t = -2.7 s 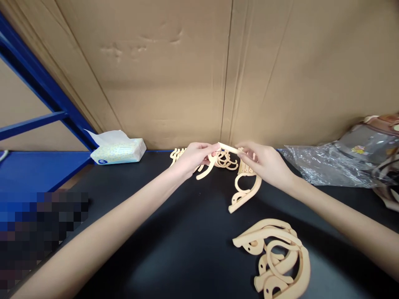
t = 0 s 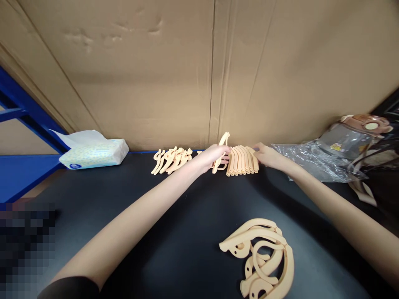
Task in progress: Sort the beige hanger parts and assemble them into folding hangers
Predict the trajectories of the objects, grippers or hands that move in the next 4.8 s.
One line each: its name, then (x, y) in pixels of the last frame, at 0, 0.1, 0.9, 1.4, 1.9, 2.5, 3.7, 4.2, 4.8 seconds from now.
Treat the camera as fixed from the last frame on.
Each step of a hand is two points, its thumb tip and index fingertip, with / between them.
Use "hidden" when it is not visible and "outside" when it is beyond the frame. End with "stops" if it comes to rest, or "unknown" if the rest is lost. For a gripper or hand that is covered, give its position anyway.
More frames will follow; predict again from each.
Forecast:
beige folding hanger: (221, 153) (222, 154) (224, 142) (225, 138) (226, 143) (264, 158) (223, 147) (261, 145) (258, 151)
beige hanger hook: hidden hidden hidden (205, 139) (224, 154) (207, 156) hidden hidden hidden
beige hanger end piece: hidden hidden hidden hidden hidden hidden (218, 153) (179, 148) (160, 158)
left hand: (232, 152)/(231, 151) (234, 152)/(233, 151) (233, 138)/(232, 147) (211, 125)/(209, 134) (222, 142)/(218, 156) (207, 154)/(200, 164) (220, 143)/(221, 156) (186, 146)/(184, 156) (165, 149)/(160, 144)
right hand: (255, 153)/(251, 150) (253, 152)/(251, 148) (250, 147)/(250, 147) (234, 139)/(229, 146) (244, 139)/(238, 139) (254, 126)/(251, 129) (231, 150)/(231, 154) (247, 129)/(249, 142) (254, 148)/(252, 147)

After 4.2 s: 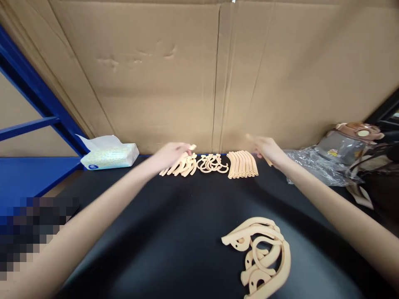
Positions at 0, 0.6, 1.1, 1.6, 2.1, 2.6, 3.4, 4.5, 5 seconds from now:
beige folding hanger: (259, 149) (257, 155) (249, 162) (251, 164) hidden hidden hidden hidden hidden
beige folding hanger: (266, 252) (266, 252) (266, 252) (266, 252) (259, 235) (260, 186) (272, 167) (210, 165) (209, 161)
beige curved hanger arm: hidden hidden hidden hidden (241, 197) (239, 160) (250, 155) (222, 152) (253, 152)
beige hanger end piece: (187, 151) (168, 161) (166, 162) (161, 165) hidden hidden hidden hidden hidden
left hand: (192, 150)/(191, 158) (172, 153)/(169, 148) (167, 149)/(165, 148) (158, 147)/(153, 144) (243, 202)/(234, 193) (225, 159)/(228, 169) (187, 148)/(187, 153) (223, 160)/(223, 165) (222, 159)/(220, 164)
right hand: (247, 135)/(249, 146) (254, 152)/(252, 151) (240, 166)/(234, 166) (258, 200)/(246, 199) (247, 208)/(249, 209) (248, 163)/(245, 163) (243, 144)/(236, 148) (228, 155)/(226, 152) (242, 145)/(241, 149)

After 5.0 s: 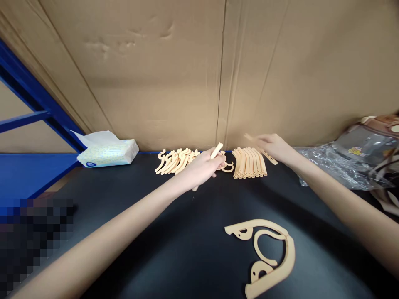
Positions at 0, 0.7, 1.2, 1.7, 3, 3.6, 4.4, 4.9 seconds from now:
beige folding hanger: (212, 159) (227, 160) (232, 145) (259, 167) (225, 150) (263, 143) (258, 162) (261, 162)
beige curved hanger arm: (262, 149) (260, 161) (263, 166) hidden hidden hidden hidden hidden
beige hanger hook: hidden hidden (219, 148) (230, 158) hidden hidden hidden hidden
beige hanger end piece: hidden hidden hidden hidden (219, 156) (165, 152) (168, 161) (165, 161)
left hand: (227, 158)/(224, 164) (243, 150)/(242, 156) (224, 133)/(224, 144) (228, 148)/(226, 156) (220, 141)/(221, 164) (171, 145)/(171, 150) (172, 159)/(167, 153) (170, 161)/(168, 161)
right hand: (250, 142)/(248, 146) (246, 149)/(243, 144) (234, 145)/(230, 150) (241, 146)/(241, 155) (235, 154)/(235, 158) (261, 144)/(258, 141) (256, 162)/(249, 163) (259, 172)/(250, 170)

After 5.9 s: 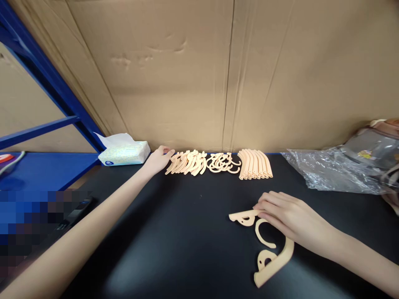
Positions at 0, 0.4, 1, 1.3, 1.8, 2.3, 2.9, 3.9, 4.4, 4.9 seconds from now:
beige folding hanger: (269, 238) (257, 209) (255, 194) (263, 205) (277, 208) (326, 182) (223, 154) (225, 166) (235, 162) (236, 152)
beige curved hanger arm: hidden (239, 177) (238, 167) (238, 172) (242, 172) (300, 169) (241, 137) (269, 154) (267, 163) (266, 163)
left hand: (174, 151)/(171, 151) (229, 170)/(229, 179) (220, 169)/(222, 177) (226, 173)/(223, 183) (236, 173)/(233, 188) (190, 150)/(180, 156) (235, 166)/(236, 163) (240, 166)/(238, 167) (249, 159)/(246, 159) (241, 136)/(242, 149)
right hand: (262, 212)/(259, 217) (248, 184)/(247, 184) (248, 173)/(247, 173) (245, 175)/(243, 177) (247, 174)/(249, 180) (271, 142)/(281, 163) (257, 138)/(265, 127) (265, 147)/(261, 144) (257, 150)/(257, 149) (247, 141)/(243, 156)

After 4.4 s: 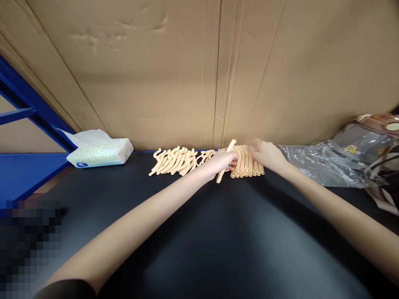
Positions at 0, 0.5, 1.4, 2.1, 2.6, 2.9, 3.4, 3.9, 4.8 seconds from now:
beige folding hanger: (226, 161) (227, 151) (284, 161) (223, 145) (230, 157) (273, 147) (257, 161) stops
beige hanger end piece: hidden hidden hidden (209, 165) (224, 163) (181, 143) (160, 161) hidden hidden
left hand: (240, 158)/(238, 157) (233, 133)/(233, 147) (222, 147)/(223, 156) (220, 146)/(224, 152) (227, 155)/(226, 167) (183, 138)/(184, 147) (160, 152)/(158, 153) unknown
right hand: (249, 147)/(249, 146) (239, 139)/(235, 155) (258, 128)/(254, 135) (246, 141)/(241, 139) (238, 158)/(237, 166) (260, 134)/(259, 144) (263, 163)/(254, 160) (266, 167)/(252, 164) (226, 225)/(218, 190)

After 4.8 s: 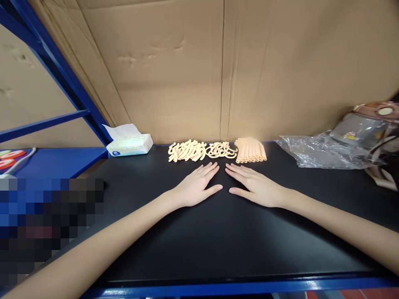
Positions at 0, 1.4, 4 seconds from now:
left hand: (222, 186)/(222, 167) (223, 197)/(222, 174) (295, 240)/(311, 225)
right hand: (231, 192)/(224, 169) (233, 193)/(226, 176) (262, 157)/(254, 156)

